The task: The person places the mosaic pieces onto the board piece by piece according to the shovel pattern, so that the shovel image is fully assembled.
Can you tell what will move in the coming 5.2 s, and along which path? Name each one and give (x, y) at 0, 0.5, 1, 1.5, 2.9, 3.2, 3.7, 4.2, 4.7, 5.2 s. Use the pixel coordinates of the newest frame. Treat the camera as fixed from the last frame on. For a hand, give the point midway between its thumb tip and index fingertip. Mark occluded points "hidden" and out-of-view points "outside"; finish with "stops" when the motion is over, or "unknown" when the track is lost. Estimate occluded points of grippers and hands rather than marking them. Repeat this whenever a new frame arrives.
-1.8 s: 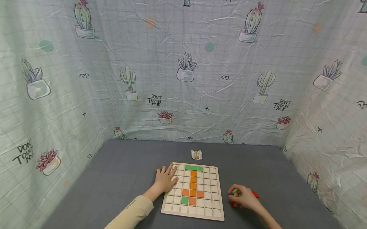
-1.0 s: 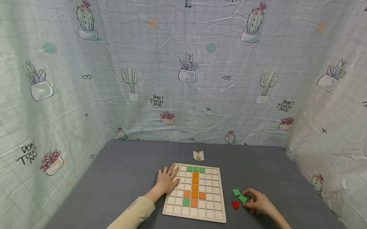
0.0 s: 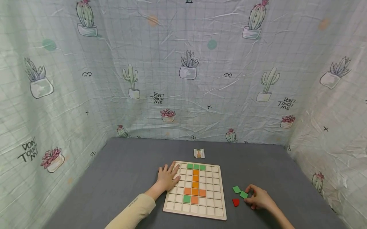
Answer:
green square tile: (244, 195) (244, 195) (244, 194) (241, 191) (214, 201) (208, 204) (200, 206) (196, 208) stops
right hand: (244, 199) (245, 200) (245, 198) (242, 195) (215, 206) (209, 208) (201, 211) (197, 212) stops

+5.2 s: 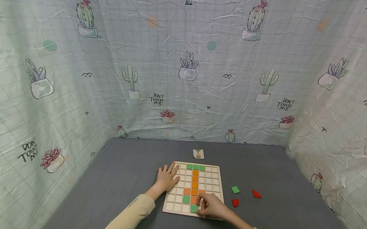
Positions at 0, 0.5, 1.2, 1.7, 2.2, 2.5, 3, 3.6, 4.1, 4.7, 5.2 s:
right hand: (196, 212) (196, 211) (199, 209) (211, 205) (228, 199) (234, 195) (236, 193) stops

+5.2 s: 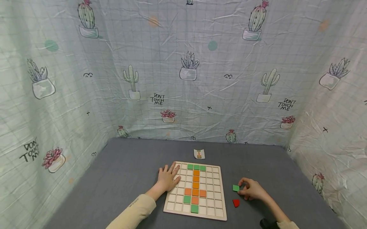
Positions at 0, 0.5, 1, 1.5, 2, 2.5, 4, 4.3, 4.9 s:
green square tile: (236, 188) (234, 185) (227, 188) (218, 194) (209, 199) (204, 200) stops
right hand: (237, 191) (235, 188) (228, 191) (219, 197) (210, 202) (206, 203) stops

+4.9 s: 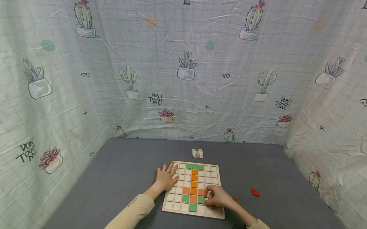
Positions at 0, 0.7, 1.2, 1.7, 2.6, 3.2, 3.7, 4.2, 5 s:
right hand: (203, 202) (213, 197) (226, 196) (222, 198) (202, 205) (218, 201) (233, 200) (231, 203) (231, 204)

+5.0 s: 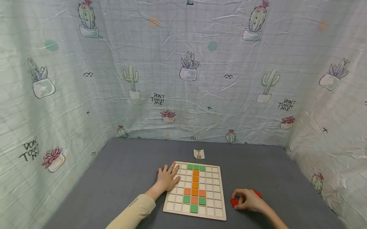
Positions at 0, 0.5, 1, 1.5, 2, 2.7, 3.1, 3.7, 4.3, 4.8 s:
red quarter-circle tile: (235, 203) (234, 203) (233, 202) (227, 201) (219, 200) (205, 207) (203, 208) stops
right hand: (233, 206) (233, 206) (232, 204) (225, 204) (217, 202) (203, 208) (200, 210) stops

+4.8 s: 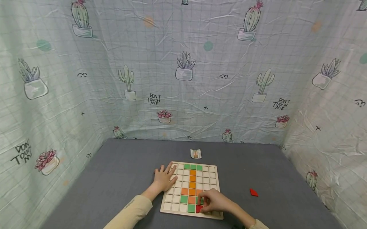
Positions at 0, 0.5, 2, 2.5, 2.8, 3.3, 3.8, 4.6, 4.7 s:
red quarter-circle tile: (253, 193) (253, 193) (253, 193) (254, 192) (252, 191) (253, 191) (246, 190) (230, 191) (226, 191)
right hand: (198, 211) (205, 205) (248, 195) (252, 195) (250, 195) (253, 196) (246, 193) (230, 193) (227, 193)

